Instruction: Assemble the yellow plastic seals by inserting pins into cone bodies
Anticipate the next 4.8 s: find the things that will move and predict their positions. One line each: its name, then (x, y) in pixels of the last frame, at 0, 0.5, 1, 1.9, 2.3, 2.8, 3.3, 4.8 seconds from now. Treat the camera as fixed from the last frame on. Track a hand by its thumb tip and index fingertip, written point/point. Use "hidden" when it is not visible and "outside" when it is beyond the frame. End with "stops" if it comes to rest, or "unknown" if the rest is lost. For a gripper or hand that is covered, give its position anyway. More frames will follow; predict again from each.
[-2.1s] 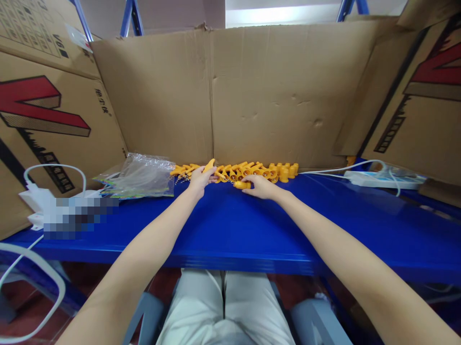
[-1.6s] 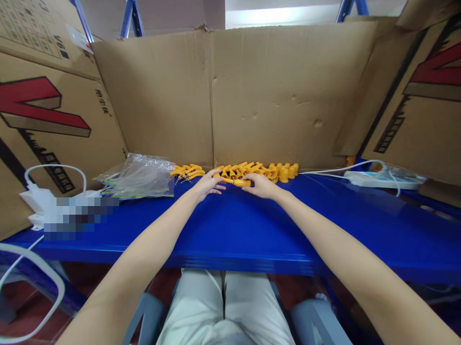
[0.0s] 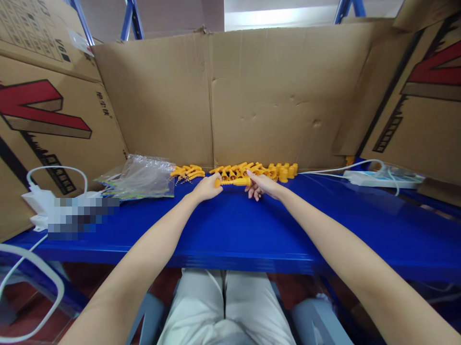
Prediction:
right hand: (246, 169)/(246, 189) (245, 175)/(247, 188) (244, 176)/(245, 184) (246, 171)/(245, 188) (243, 183)/(245, 181) (242, 177)/(247, 186) (243, 172)/(246, 182) (236, 176)/(234, 172)

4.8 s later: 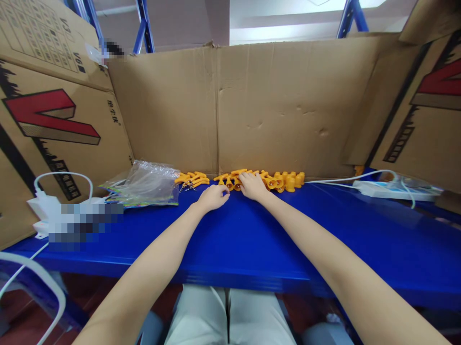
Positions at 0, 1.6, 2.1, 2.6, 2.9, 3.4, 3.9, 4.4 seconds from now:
yellow T-handled pin: hidden hidden hidden hidden (196, 173) (195, 152) (207, 172) (209, 174)
left hand: (227, 195)/(229, 195) (215, 183)/(218, 183) (187, 181)/(191, 177) unknown
right hand: (241, 184)/(239, 180) (293, 184)/(290, 181) (292, 185)/(295, 182) (291, 187)/(292, 183) (290, 187)/(293, 184) (289, 188)/(293, 185) (290, 189)/(295, 187) (290, 188)/(294, 183)

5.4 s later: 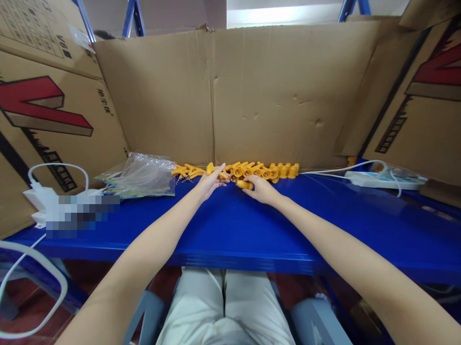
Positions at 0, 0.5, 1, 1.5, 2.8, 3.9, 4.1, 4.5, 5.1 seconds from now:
yellow T-handled pin: (215, 172) (224, 185) (228, 180) stops
left hand: (226, 164)/(227, 168) (230, 178)/(226, 169) (226, 185)/(230, 173) (223, 187)/(224, 181) (224, 186)/(227, 182) (228, 185)/(224, 178) stops
right hand: (243, 189)/(241, 185) (246, 188)/(243, 183) (246, 186)/(242, 180) (246, 186)/(243, 175) (249, 173)/(250, 187) (246, 183)/(245, 179) (247, 185)/(246, 177) (247, 181)/(247, 182) (248, 176)/(252, 185)

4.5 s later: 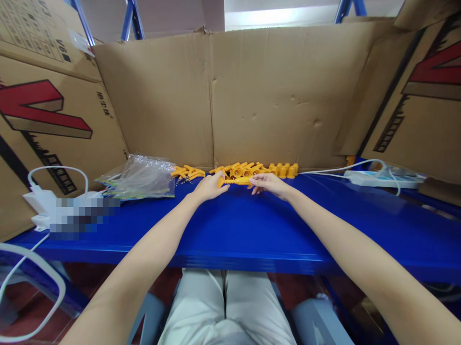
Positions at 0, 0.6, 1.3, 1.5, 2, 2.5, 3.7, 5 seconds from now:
yellow T-handled pin: (225, 181) (226, 181) (226, 180) (226, 180) (226, 161) hidden hidden hidden
yellow cone body: (243, 180) (244, 181) (246, 180) (246, 179) (243, 160) hidden hidden hidden
left hand: (228, 186)/(224, 179) (228, 186)/(224, 178) (229, 185)/(225, 177) (229, 185)/(225, 177) (224, 182)/(218, 162) (222, 186)/(219, 184) (225, 190)/(224, 189) (228, 192)/(228, 193)
right hand: (246, 182)/(247, 183) (247, 177)/(252, 185) (248, 171)/(250, 182) (250, 169)/(249, 183) (242, 162)/(245, 155) (232, 173)/(225, 171) (275, 170)/(272, 167) (282, 175)/(279, 172)

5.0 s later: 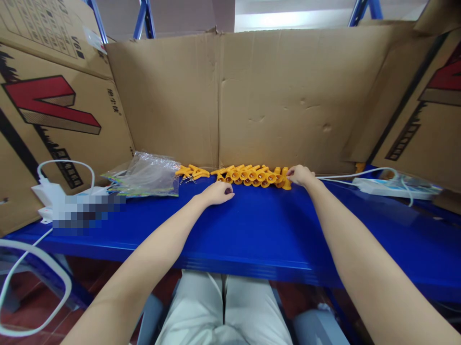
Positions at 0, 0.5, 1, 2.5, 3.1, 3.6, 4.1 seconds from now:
yellow T-handled pin: hidden hidden hidden (200, 172) (202, 172) (204, 164) (203, 157)
left hand: (233, 194)/(232, 195) (233, 194)/(232, 196) (233, 194)/(233, 196) (201, 178)/(205, 171) (198, 177)/(201, 172) (202, 166)/(202, 160) (206, 161)/(200, 156)
right hand: (289, 179)/(285, 176) (290, 180)/(286, 178) (292, 181)/(289, 175) (292, 174)/(291, 183) (291, 178)/(289, 183) (290, 178)/(288, 184) (291, 179)/(289, 188)

